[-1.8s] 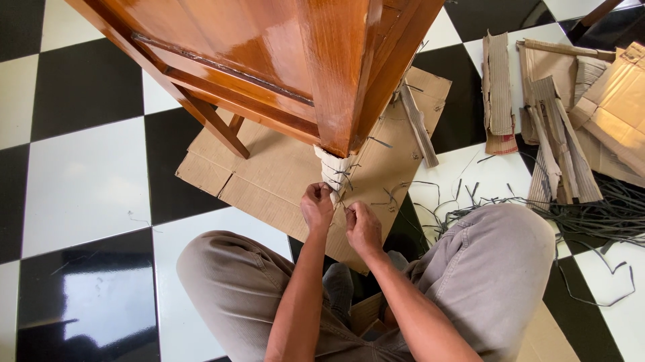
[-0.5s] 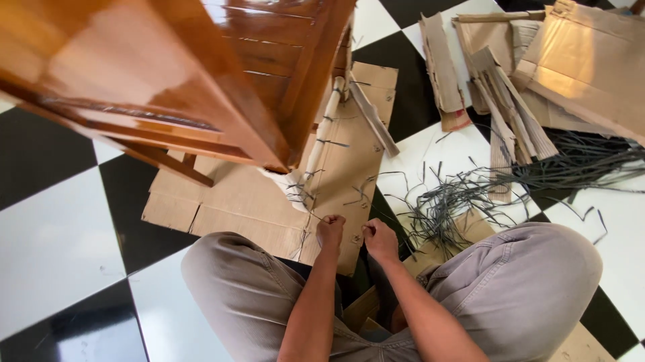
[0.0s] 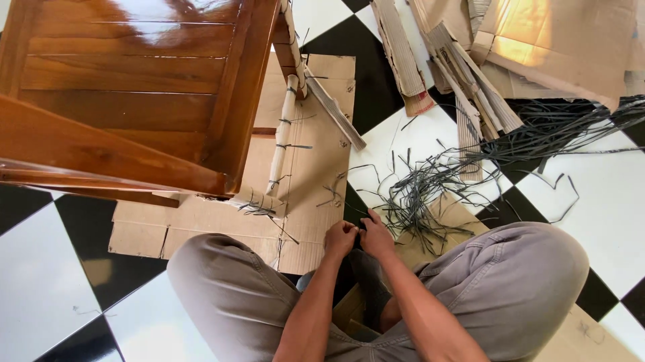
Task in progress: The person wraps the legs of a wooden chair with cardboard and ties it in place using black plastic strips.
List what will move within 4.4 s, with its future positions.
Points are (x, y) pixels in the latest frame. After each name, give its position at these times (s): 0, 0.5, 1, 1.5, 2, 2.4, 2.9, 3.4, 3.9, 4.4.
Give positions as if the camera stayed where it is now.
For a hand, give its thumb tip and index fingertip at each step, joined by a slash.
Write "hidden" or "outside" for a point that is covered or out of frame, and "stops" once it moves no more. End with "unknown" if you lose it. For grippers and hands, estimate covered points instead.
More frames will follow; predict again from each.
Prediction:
thin black plastic strip: (334, 191) (334, 191) (334, 191) (341, 197) (325, 196) (302, 201) (294, 205) (290, 209) stops
left hand: (356, 229)/(353, 228) (354, 221)/(346, 209) (347, 213)/(340, 205) (347, 233)/(351, 232) (324, 235)/(325, 233) (283, 224)/(283, 218) (259, 208)/(266, 201) (256, 194)/(271, 194) (270, 207)/(270, 203) (281, 216)/(278, 215)
right hand: (363, 230)/(363, 220) (368, 228)/(371, 216) (361, 229)/(366, 223) (349, 197)/(345, 198) (315, 194)/(316, 194) (318, 197)/(318, 194) (317, 197)/(313, 200) (294, 206)/(299, 199) (300, 210)/(309, 205) (296, 208)/(295, 205)

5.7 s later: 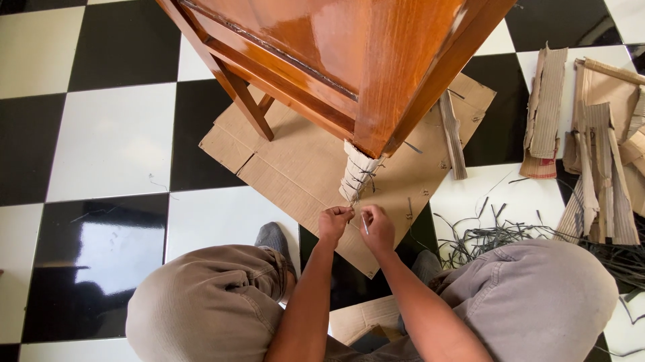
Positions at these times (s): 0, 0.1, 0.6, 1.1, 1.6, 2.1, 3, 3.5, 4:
left hand: (353, 217)/(352, 212) (353, 217)/(352, 213) (353, 220)/(355, 215) (342, 210)/(343, 206) (337, 203)/(345, 203) (345, 204)/(345, 204) (340, 209)/(339, 206) (336, 198)/(337, 203) (346, 211)/(347, 210)
right hand: (365, 216)/(364, 211) (358, 209)/(357, 206) (355, 206)/(353, 202) (356, 211)/(348, 207) (353, 208)/(352, 206) (351, 207)/(352, 204) (361, 209)/(360, 208) (375, 202)/(375, 202) (376, 207)/(378, 209)

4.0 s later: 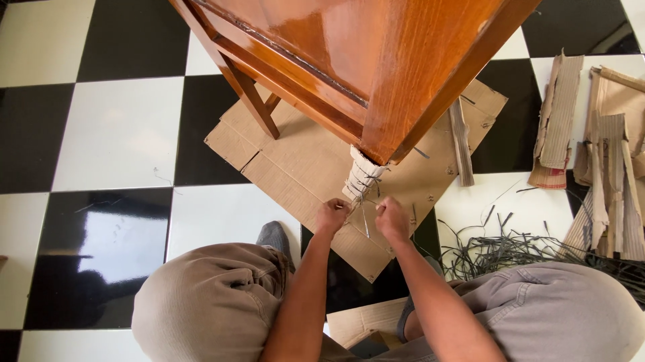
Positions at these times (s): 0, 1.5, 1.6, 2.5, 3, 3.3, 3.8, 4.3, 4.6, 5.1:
right hand: (379, 207)/(381, 209) (363, 207)/(357, 204) (363, 209)/(356, 204) (359, 208)/(360, 206) (360, 208)/(360, 205) (359, 209)/(359, 208) (361, 207)/(360, 205) (359, 210)/(356, 207) stops

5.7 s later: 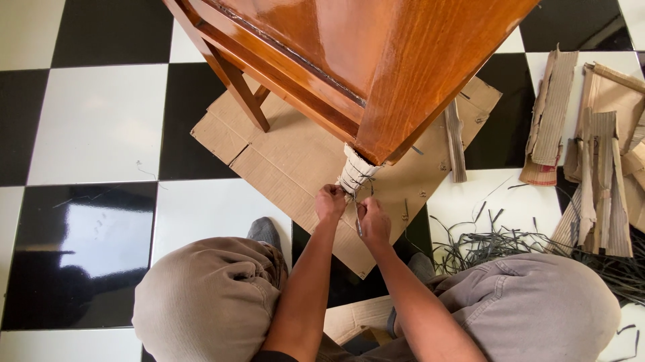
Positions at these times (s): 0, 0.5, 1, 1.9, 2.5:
left hand: (339, 192)/(340, 191) (340, 191)/(341, 191) (336, 193)/(338, 192) (351, 193)/(350, 198) (350, 208)/(349, 211)
right hand: (361, 206)/(362, 207) (357, 212)/(359, 211) (354, 221)/(354, 219) (366, 217)/(366, 217) (375, 192)/(377, 188)

